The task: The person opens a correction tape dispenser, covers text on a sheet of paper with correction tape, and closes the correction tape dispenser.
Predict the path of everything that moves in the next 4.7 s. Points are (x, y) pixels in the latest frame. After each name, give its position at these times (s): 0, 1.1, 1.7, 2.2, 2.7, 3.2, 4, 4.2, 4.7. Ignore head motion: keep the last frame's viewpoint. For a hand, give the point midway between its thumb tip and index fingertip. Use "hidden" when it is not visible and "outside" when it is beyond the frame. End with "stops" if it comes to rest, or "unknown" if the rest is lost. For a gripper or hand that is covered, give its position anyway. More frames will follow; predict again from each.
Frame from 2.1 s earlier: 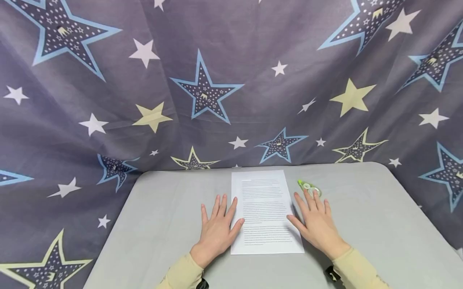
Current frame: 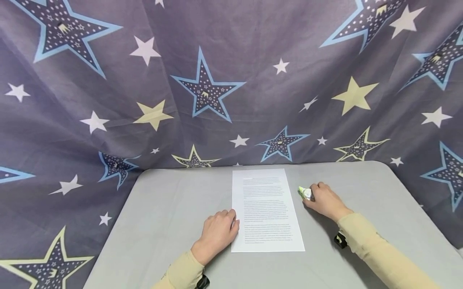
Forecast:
green correction tape dispenser: (307, 193) (296, 208) (283, 216) (278, 219) (277, 221) (274, 223) (279, 205) (280, 199) (279, 181)
left hand: (229, 220) (234, 218) (255, 219) (264, 219) (260, 223) (261, 226) (251, 217) (245, 211) (242, 195)
right hand: (302, 196) (290, 211) (277, 216) (272, 220) (270, 222) (267, 224) (272, 205) (273, 200) (273, 182)

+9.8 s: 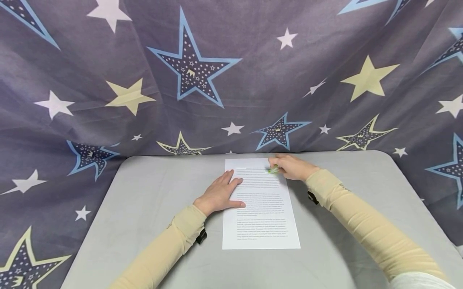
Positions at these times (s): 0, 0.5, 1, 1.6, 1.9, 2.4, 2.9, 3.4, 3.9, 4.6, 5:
green correction tape dispenser: (274, 169) (276, 169) (278, 169) (281, 169) (282, 170) (283, 170) (283, 170) (285, 169) (288, 179) (283, 203) (279, 216)
right hand: (272, 168) (273, 168) (276, 168) (280, 168) (279, 167) (280, 168) (278, 169) (279, 167) (282, 178) (277, 204) (271, 216)

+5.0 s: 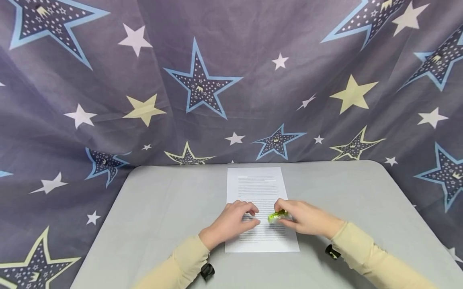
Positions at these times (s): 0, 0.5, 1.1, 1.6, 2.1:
green correction tape dispenser: (278, 217) (274, 227) stops
left hand: (253, 216) (261, 231) (259, 232) (256, 229) (256, 226)
right hand: (271, 217) (267, 227) stops

